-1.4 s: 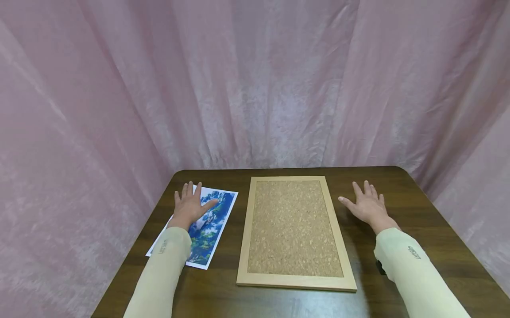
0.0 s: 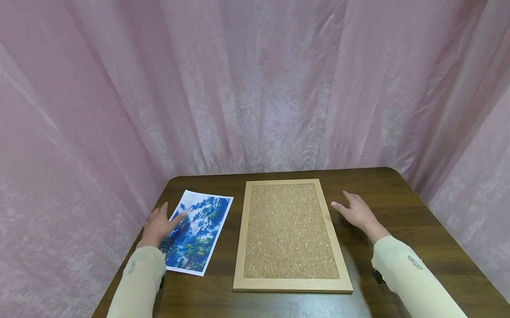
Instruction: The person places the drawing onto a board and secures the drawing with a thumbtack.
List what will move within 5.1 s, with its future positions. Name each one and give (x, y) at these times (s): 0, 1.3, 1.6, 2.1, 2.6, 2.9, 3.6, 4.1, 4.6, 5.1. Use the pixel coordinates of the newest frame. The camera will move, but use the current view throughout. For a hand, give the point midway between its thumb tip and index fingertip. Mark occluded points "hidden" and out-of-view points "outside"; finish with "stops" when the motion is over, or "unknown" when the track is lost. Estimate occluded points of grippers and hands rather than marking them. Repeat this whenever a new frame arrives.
blue landscape drawing: (192, 230) (192, 230) (193, 230) (195, 230) (195, 229) (194, 229) (194, 213) (199, 193) stops
small white thumbtack: hidden (356, 213) (356, 214) (356, 214) (355, 213) (356, 213) (355, 213) (356, 213) (320, 215) (292, 203)
left hand: (173, 208) (164, 225) (165, 226) (165, 229) (166, 229) (164, 229) (165, 215) (170, 200) stops
right hand: (336, 196) (355, 207) (354, 211) (354, 212) (353, 212) (353, 213) (354, 213) (354, 212) (318, 214) (290, 202)

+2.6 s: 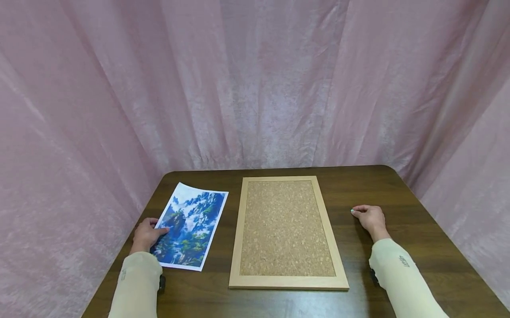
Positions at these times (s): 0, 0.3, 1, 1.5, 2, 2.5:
blue landscape drawing: (190, 225) (189, 225) (188, 209) (194, 189) stops
small white thumbtack: (352, 211) (353, 211) (352, 211) (353, 211) (317, 212) (289, 200)
left hand: (159, 225) (157, 225) (158, 211) (164, 195) stops
right hand: (350, 210) (350, 211) (351, 211) (351, 211) (315, 212) (287, 199)

